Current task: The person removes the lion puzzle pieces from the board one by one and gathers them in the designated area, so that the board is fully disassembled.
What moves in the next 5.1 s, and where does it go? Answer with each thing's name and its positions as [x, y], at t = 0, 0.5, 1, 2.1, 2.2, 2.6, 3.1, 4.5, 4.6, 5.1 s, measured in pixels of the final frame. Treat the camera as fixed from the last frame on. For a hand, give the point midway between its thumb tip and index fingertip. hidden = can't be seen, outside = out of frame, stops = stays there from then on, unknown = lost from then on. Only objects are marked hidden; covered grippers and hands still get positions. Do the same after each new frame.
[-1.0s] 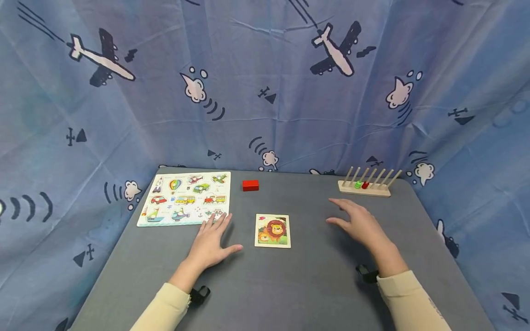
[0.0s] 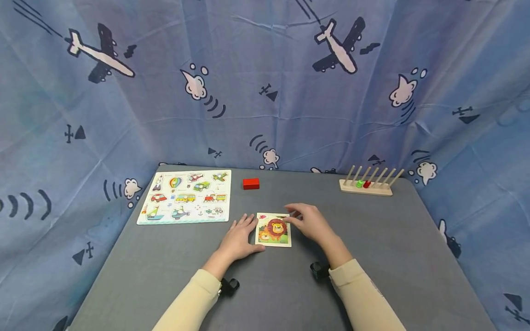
white corner puzzle piece with red mark: [263, 218] [263, 218] [263, 218] [264, 216] [265, 217] [266, 216] [273, 206] [316, 212] stops
right hand: [292, 214] [274, 216] [271, 218] [270, 219] [270, 219] [272, 217] [280, 205] [323, 209] [324, 209] [323, 203]

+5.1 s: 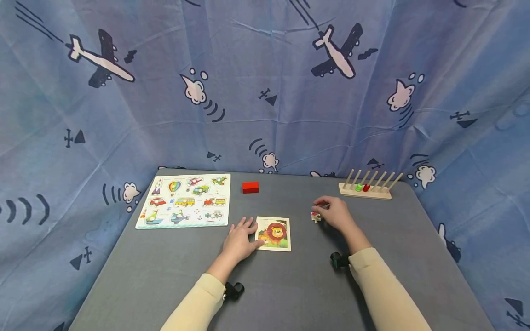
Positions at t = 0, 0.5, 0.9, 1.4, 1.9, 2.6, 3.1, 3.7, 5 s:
white and red edge puzzle piece: [273, 222] [273, 222] [273, 222] [273, 222] [271, 222] [271, 222] [272, 221] [276, 215] [321, 210]
right hand: [322, 206] [309, 207] [296, 211] [283, 217] [276, 223] [276, 225] [277, 222] [282, 213] [329, 208]

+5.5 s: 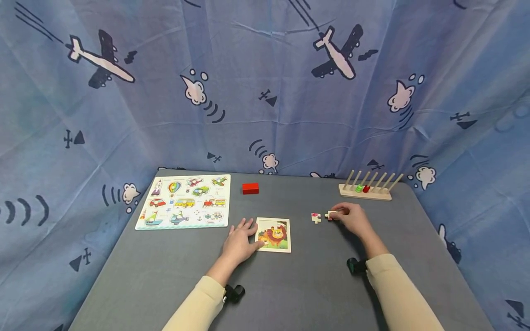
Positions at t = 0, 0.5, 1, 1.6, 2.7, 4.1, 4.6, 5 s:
corner puzzle piece with dark leaves and mane: [282, 224] [282, 224] [282, 224] [282, 224] [282, 225] [294, 215] [319, 210] [338, 211]
right hand: [339, 212] [341, 211] [329, 208] [308, 212] [285, 228] [300, 210] [326, 206] [345, 207]

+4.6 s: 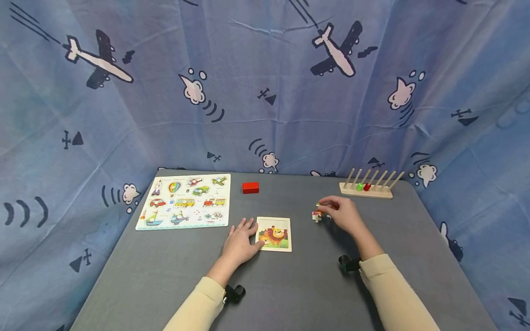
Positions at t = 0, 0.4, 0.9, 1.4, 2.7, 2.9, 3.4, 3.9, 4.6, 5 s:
corner puzzle piece with dark leaves and mane: [320, 209] [338, 210] [349, 215] stops
right hand: [326, 205] [345, 206] [356, 209] [357, 213] [326, 206] [320, 207] [306, 212] [289, 217] [273, 229] [271, 233]

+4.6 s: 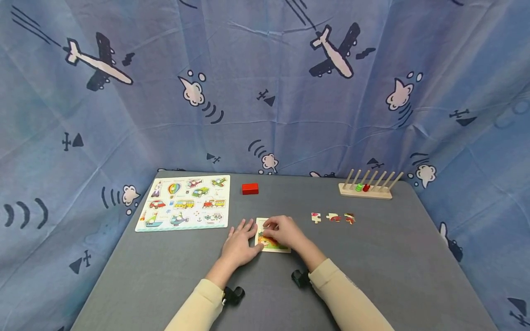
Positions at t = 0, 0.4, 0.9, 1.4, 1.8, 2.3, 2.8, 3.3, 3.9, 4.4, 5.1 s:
green and orange edge puzzle piece: [262, 234] [263, 233] [263, 233] [264, 232] [266, 230] [271, 225] [283, 222] [296, 225] [315, 230] [318, 232] [319, 233]
right hand: [272, 230] [270, 233] [271, 233] [272, 233] [272, 232] [274, 225] [291, 221] [306, 223] [324, 228] [328, 230] [319, 220]

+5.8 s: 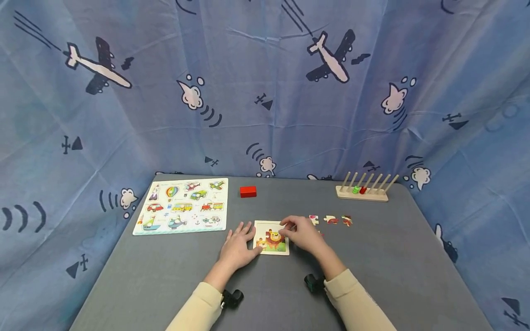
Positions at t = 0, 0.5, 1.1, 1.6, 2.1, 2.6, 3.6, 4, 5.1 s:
red-orange lion mane puzzle piece: [272, 236] [270, 235] [271, 235] [270, 230] [281, 227] [302, 227] [333, 234] [335, 236] hidden
right hand: [288, 228] [277, 233] [277, 234] [275, 229] [289, 223] [309, 220] [341, 227] [343, 228] [308, 223]

